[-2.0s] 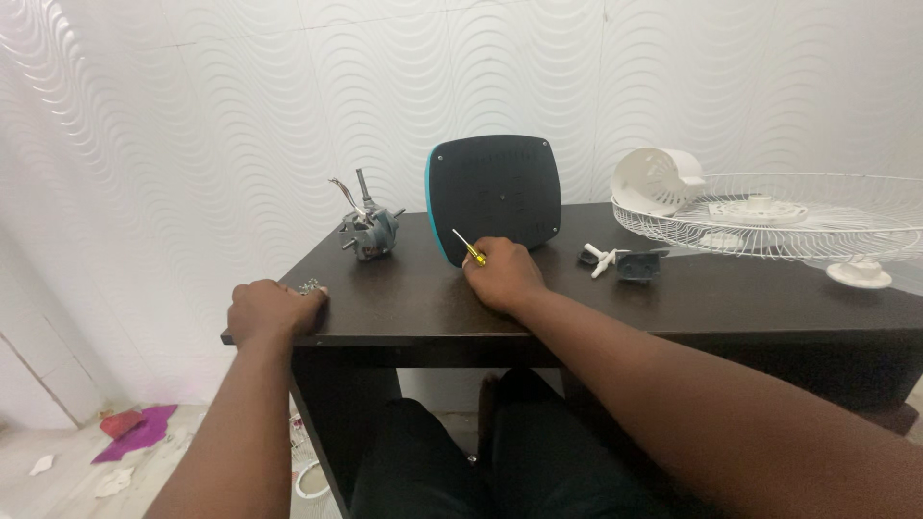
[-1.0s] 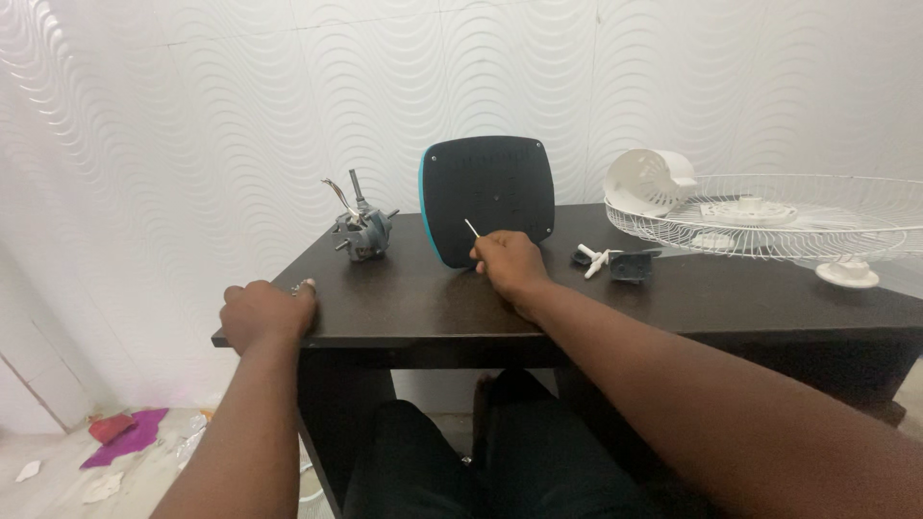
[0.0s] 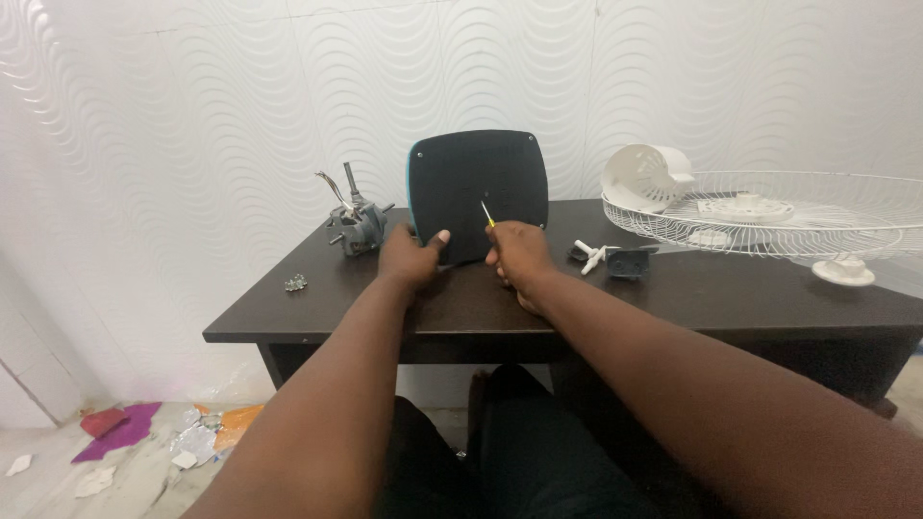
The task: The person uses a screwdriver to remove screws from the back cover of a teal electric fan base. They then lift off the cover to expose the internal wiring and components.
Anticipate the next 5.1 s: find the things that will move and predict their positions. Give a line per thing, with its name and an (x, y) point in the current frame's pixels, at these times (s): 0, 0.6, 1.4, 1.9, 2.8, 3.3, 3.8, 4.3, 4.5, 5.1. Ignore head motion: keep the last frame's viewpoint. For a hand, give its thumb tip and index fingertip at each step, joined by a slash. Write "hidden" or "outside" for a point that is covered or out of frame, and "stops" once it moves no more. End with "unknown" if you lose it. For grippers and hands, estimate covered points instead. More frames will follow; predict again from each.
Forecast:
teal fan base with black cover: (479, 193) (453, 197) (450, 195) (456, 192) (449, 197) (444, 199) stops
yellow-handled screwdriver: (490, 222) (527, 240) (526, 239) (526, 240) (523, 240) (520, 243) stops
small silver screw: (537, 228) (537, 228) (510, 236) (512, 240) stops
left hand: (444, 234)/(415, 229) (403, 228)/(387, 230) (400, 227)/(386, 229) (400, 218)/(386, 226) (387, 209)/(384, 221) (374, 202)/(383, 222) (373, 197)/(394, 231) (371, 197)/(392, 228) stops
right hand: (490, 229)/(484, 237) (525, 240)/(533, 251) (534, 243)/(532, 247) (532, 237)/(535, 243) (533, 237)/(536, 241) (532, 238)/(533, 240) (521, 241)/(530, 247) (526, 220)/(533, 234) (524, 225)/(539, 238) (523, 236)/(542, 223)

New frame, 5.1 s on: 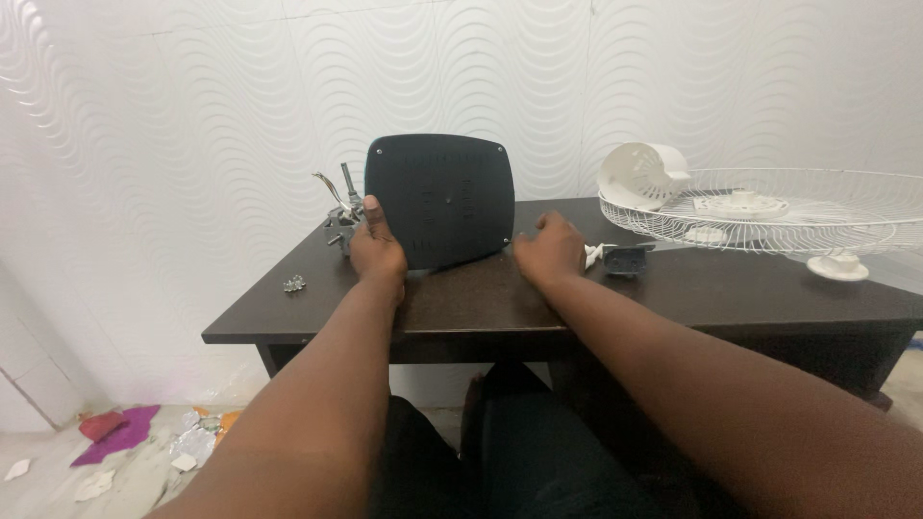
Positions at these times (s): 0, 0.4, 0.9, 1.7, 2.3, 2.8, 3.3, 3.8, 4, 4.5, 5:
teal fan base with black cover: (440, 199) (440, 201) (454, 204) (455, 204) (454, 203) (454, 203) (453, 203) (453, 204) (454, 204) (455, 203) (487, 190)
left hand: (368, 197)/(389, 222) (369, 197)/(391, 221) (372, 197)/(403, 229) (371, 197)/(403, 232) (371, 197)/(400, 227) (371, 196)/(402, 227) (371, 195)/(402, 232) (372, 195)/(404, 227) (373, 196)/(403, 231) (376, 197)/(400, 227) (439, 225)/(401, 217)
right hand: (523, 234)/(542, 221) (525, 253)/(526, 232) (515, 249)/(531, 242) (513, 250)/(537, 249) (514, 246)/(534, 247) (514, 250)/(537, 246) (513, 251)/(530, 242) (516, 250)/(534, 246) (513, 247)/(535, 245) (510, 247)/(534, 243) (505, 243)/(513, 245)

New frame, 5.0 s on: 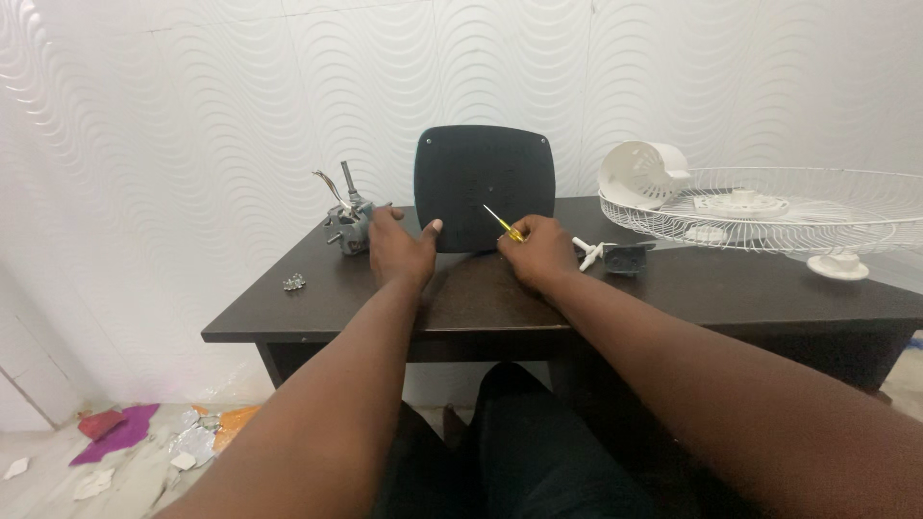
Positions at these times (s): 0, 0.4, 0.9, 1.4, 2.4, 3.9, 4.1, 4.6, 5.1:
yellow-handled screwdriver: (508, 228) (494, 234) (491, 239) stops
left hand: (437, 224)/(399, 215) (484, 260)/(477, 253) (467, 252)/(462, 257) (420, 272)/(404, 265) (388, 282)/(330, 280) (367, 289)/(369, 278) (363, 286)/(355, 280) (337, 288)/(325, 287) (314, 291)/(304, 287)
right hand: (503, 241)/(511, 243) (487, 246)/(496, 248) (484, 248)/(490, 247) (487, 248)/(494, 248) stops

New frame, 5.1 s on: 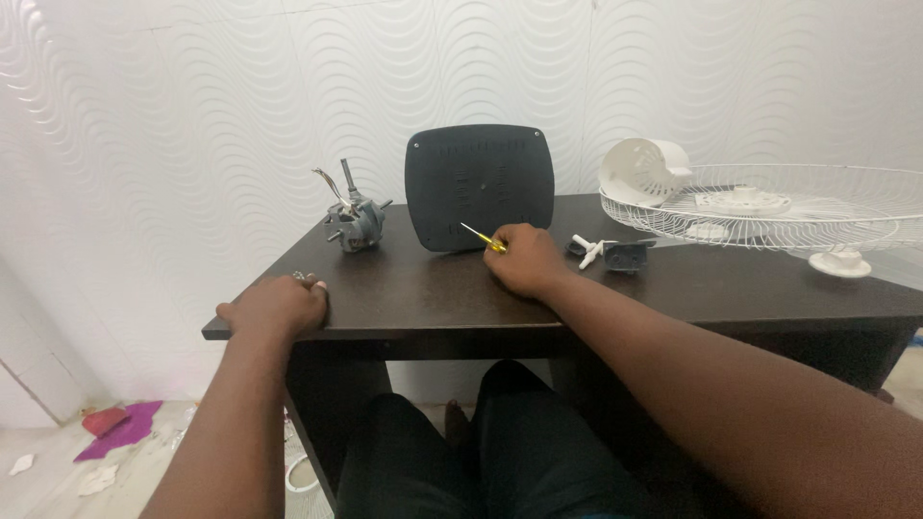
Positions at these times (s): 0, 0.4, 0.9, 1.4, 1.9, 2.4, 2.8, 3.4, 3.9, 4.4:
yellow-handled screwdriver: (489, 241) (488, 242) (507, 225) (547, 209) (536, 211) (520, 220) (518, 222) (516, 220) (509, 214) (496, 204)
left hand: (315, 289)/(305, 286) (315, 287)/(304, 290) (338, 301)/(323, 297) (433, 240)/(392, 225) (439, 235)/(407, 222) (447, 234)/(415, 230) (445, 227)/(418, 233) (448, 232)/(414, 220) (445, 238)/(417, 222) (442, 239)/(417, 211)
right hand: (489, 253)/(494, 252) (489, 252)/(493, 249) (506, 237)/(514, 232) (546, 223)/(553, 212) (531, 223)/(536, 220) (516, 230)/(520, 221) (516, 232)/(520, 223) (516, 232)/(521, 224) (507, 227)/(509, 207) (498, 216)/(508, 214)

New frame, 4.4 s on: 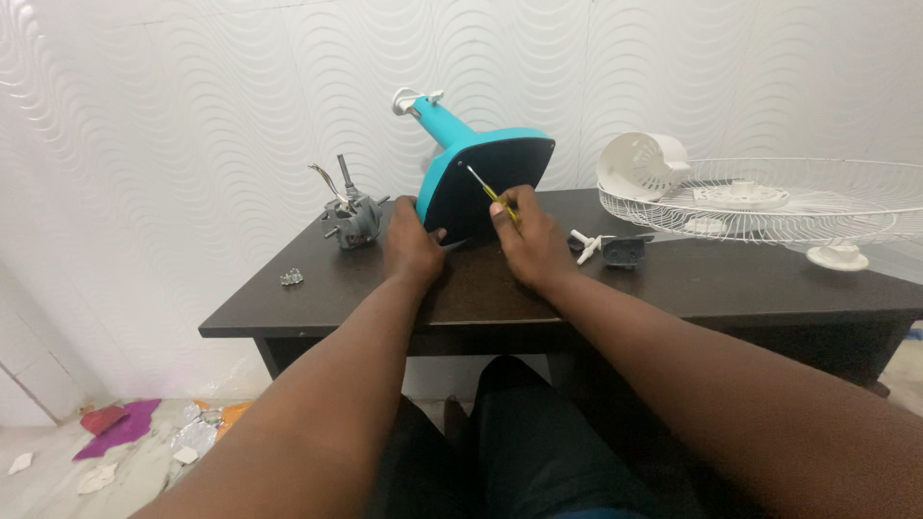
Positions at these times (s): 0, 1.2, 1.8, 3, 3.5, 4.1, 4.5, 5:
teal fan base with black cover: (483, 182) (465, 188) (466, 168) (462, 169) (468, 166) (465, 168) (455, 170) (414, 186)
yellow-handled screwdriver: (493, 196) (497, 197) (495, 197) (491, 204) (490, 205) (505, 204) (510, 203) (513, 200)
left hand: (439, 232)/(415, 204) (432, 198)/(415, 211) (443, 208)/(414, 201) (438, 212)/(406, 202) (450, 227)/(423, 214) (475, 249)/(460, 243) (451, 221)/(434, 221) (375, 200)/(325, 194)
right hand: (495, 208)/(505, 206) (498, 206)/(510, 207) (498, 208)/(508, 211) (494, 212)/(505, 212) (494, 212)/(505, 213) (505, 219)/(516, 224) stops

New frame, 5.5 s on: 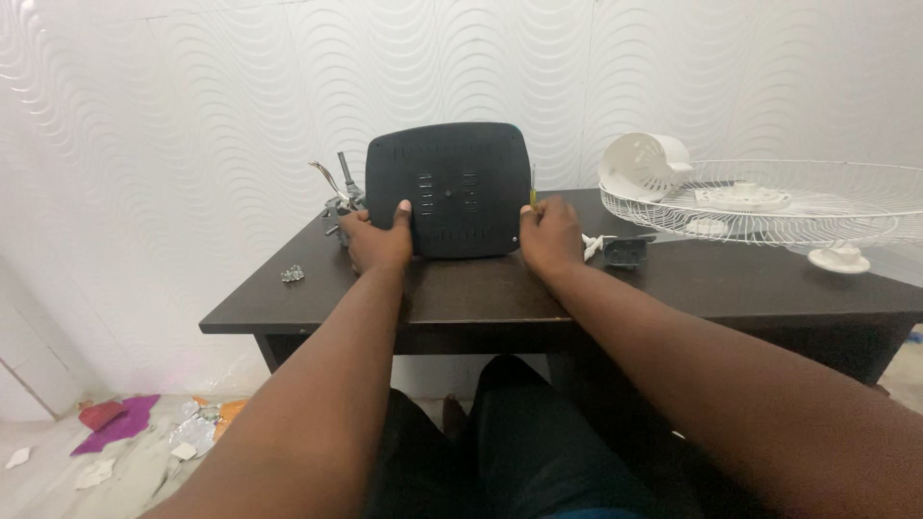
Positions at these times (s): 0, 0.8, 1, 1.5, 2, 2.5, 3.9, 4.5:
teal fan base with black cover: (448, 190) (488, 181) (483, 178) (481, 179) (479, 179) (481, 180) stops
yellow-handled screwdriver: (534, 195) (484, 245) (483, 250) (476, 251) (474, 252) (487, 248) (473, 251) (486, 242)
small silver screw: (403, 120) (403, 120) (450, 246) (453, 245) (451, 245) (456, 246) stops
left hand: (405, 208)/(366, 217) (441, 222)/(426, 217) (441, 223)/(422, 221) (446, 220)/(422, 219) (448, 224)/(432, 221) (452, 226)/(433, 223) (453, 225)/(434, 221) (455, 218)/(440, 222)
right hand: (525, 207)/(538, 213) (476, 246)/(487, 245) (474, 256)/(488, 249) (479, 253)/(493, 254) (478, 244)/(493, 261) (483, 256)/(491, 244) (476, 245)/(480, 225) (477, 253)/(488, 242)

